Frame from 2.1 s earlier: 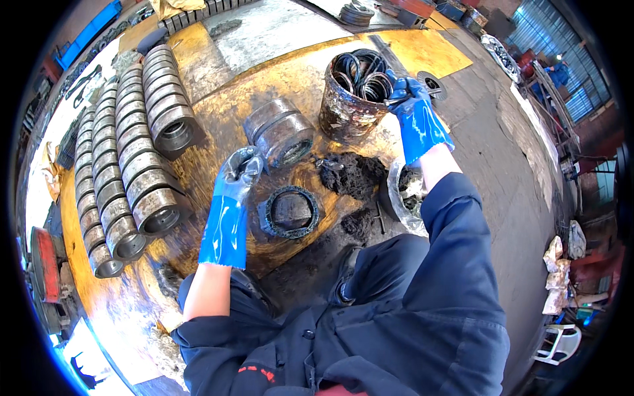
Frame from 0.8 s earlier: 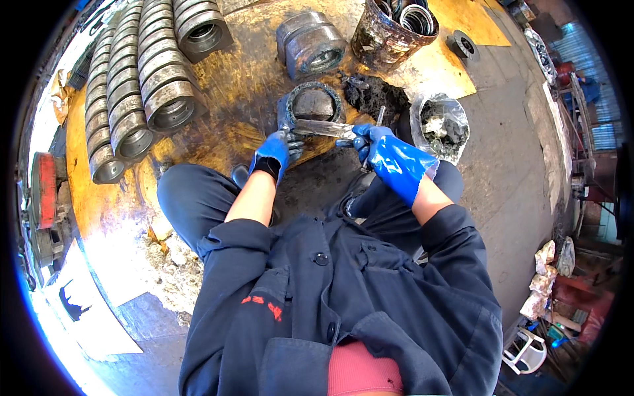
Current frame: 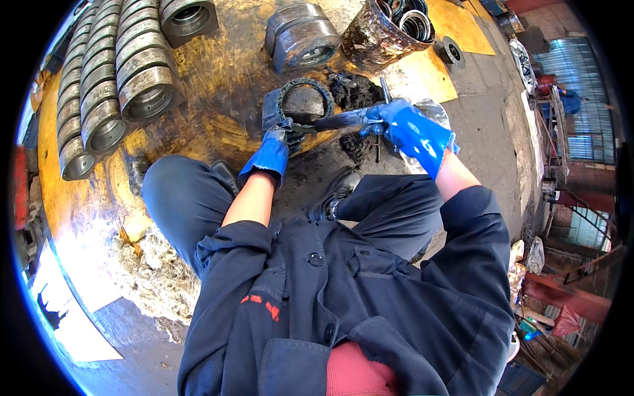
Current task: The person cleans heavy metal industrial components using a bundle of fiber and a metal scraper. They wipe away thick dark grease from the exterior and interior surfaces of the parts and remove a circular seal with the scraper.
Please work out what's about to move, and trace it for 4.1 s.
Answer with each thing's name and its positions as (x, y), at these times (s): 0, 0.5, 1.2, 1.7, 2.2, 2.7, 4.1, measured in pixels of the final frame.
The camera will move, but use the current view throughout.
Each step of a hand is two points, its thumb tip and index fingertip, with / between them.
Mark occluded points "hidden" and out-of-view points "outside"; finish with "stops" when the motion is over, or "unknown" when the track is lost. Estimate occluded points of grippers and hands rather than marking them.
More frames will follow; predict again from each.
metal scraper with T-handle: (345, 120) (338, 142) (347, 135) (348, 115) (344, 96) (312, 89) (445, 118)
left hand: (290, 117)/(294, 124) (289, 118)/(293, 123) (291, 118)/(293, 122) (289, 118)/(287, 119) (286, 122)/(284, 122) (279, 120)/(280, 123) (294, 135)/(299, 134)
right hand: (374, 120)/(368, 120) (354, 160)/(351, 151) (365, 164)/(355, 145) (374, 143)/(358, 124) (378, 109)/(357, 99) (346, 90)/(327, 86) (452, 142)/(442, 136)

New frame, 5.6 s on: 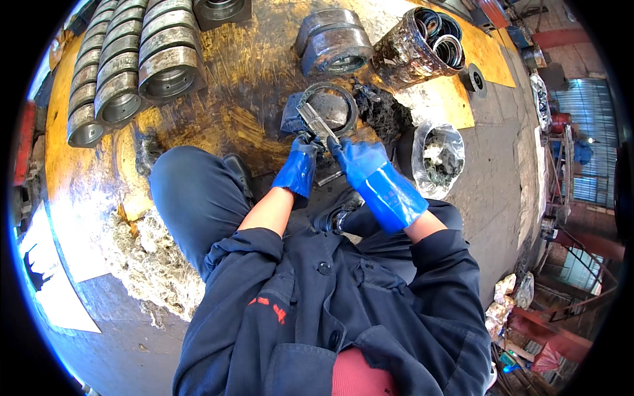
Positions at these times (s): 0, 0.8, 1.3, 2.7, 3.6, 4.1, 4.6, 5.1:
metal scraper with T-handle: (323, 131) (369, 108) (349, 137) (376, 102) (426, 181) (433, 182) (432, 198) (467, 196)
greasy circular seal ring: (328, 110) (329, 111) (332, 96) (342, 52) (318, 85) (316, 82) (326, 82) (327, 79)
left hand: (319, 137)/(321, 129) (326, 127)/(326, 129) (315, 120)/(311, 113) (319, 80)/(317, 75) (299, 96)/(293, 96) (297, 85)/(289, 85) (307, 86)/(300, 86) (308, 78)/(307, 80)
right hand: (347, 158)/(333, 139) (371, 132)/(367, 111) (369, 162)/(365, 142) (388, 119)/(379, 114) (428, 193)/(425, 195) (432, 193)/(430, 193) (429, 211)/(429, 209) (472, 209)/(464, 206)

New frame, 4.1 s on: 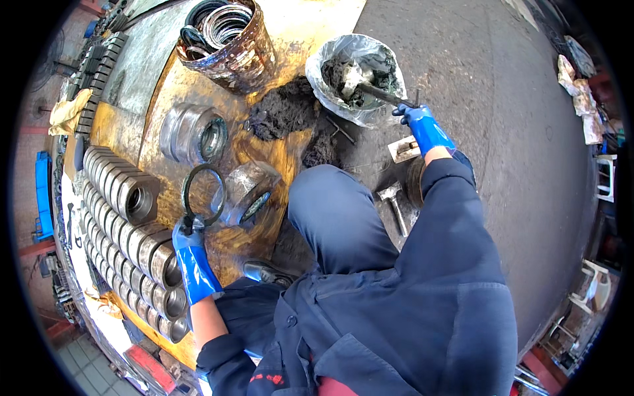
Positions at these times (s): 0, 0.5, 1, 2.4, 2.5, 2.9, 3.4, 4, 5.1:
metal scraper with T-handle: (386, 97) (406, 105) (413, 82) (175, 167) (173, 173) (169, 215) (190, 229) (188, 212) (196, 176)
greasy circular seal ring: (204, 195) (204, 192) (202, 190) (171, 174) (170, 186) (184, 220) (201, 228) (198, 237) (161, 227)
left hand: (198, 217)/(198, 219) (199, 214)/(199, 216) (195, 207)/(198, 206) (180, 198)/(178, 190) (169, 204)/(170, 195) (165, 222)/(169, 217) (188, 219)/(185, 214) (181, 226)/(183, 221) (141, 238)/(144, 220)
right hand: (398, 106)/(397, 108) (419, 118)/(417, 117) (434, 86)/(423, 94) (196, 142)/(195, 152) (191, 145)/(185, 167) (202, 209)/(187, 202) (246, 217)/(203, 216) (211, 201)/(195, 200) (205, 156)/(213, 162)

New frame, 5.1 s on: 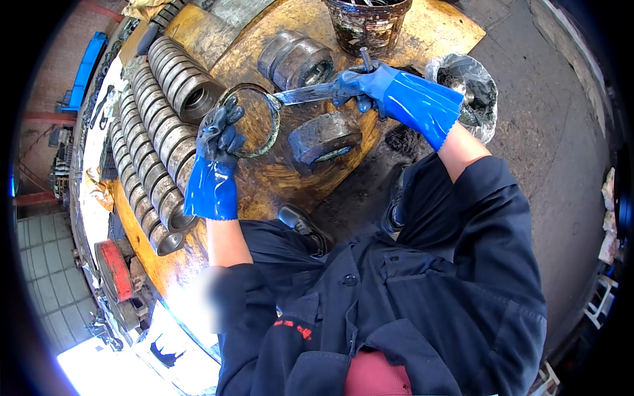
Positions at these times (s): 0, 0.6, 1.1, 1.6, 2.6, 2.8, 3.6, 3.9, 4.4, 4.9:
metal scraper with T-handle: (317, 93) (308, 107) (301, 118) (386, 49) (479, 141) (463, 82) (311, 91) (298, 115) (291, 112) (309, 95)
greasy circular seal ring: (247, 121) (226, 113) (212, 96) (219, 84) (254, 96) (254, 89) (269, 79) (260, 123) (269, 124) (256, 125)
left hand: (218, 120)/(230, 106) (196, 120)/(207, 105) (187, 113)/(193, 91) (189, 102)/(191, 84) (232, 95)/(239, 83) (226, 94)/(236, 80) (242, 112)/(243, 95) (248, 102)/(253, 101) (242, 111)/(248, 108) (231, 111)/(240, 106)
right hand: (340, 80)/(339, 90) (335, 90)/(333, 98) (327, 106)/(331, 115) (438, 63)/(412, 77) (491, 151)/(484, 142) (479, 97)/(473, 89) (329, 91)/(318, 90) (323, 115)/(320, 114) (355, 139)/(313, 116) (329, 97)/(334, 92)

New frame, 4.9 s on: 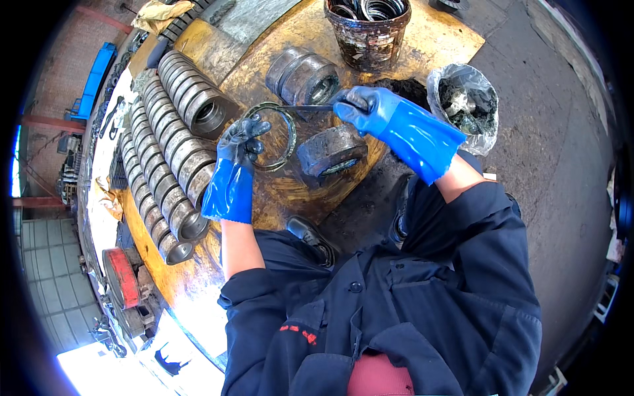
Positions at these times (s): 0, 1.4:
metal scraper with T-handle: (317, 108) (317, 122)
greasy circular seal ring: (267, 137) (245, 118)
left hand: (244, 122)/(252, 119) (223, 123)/(232, 106)

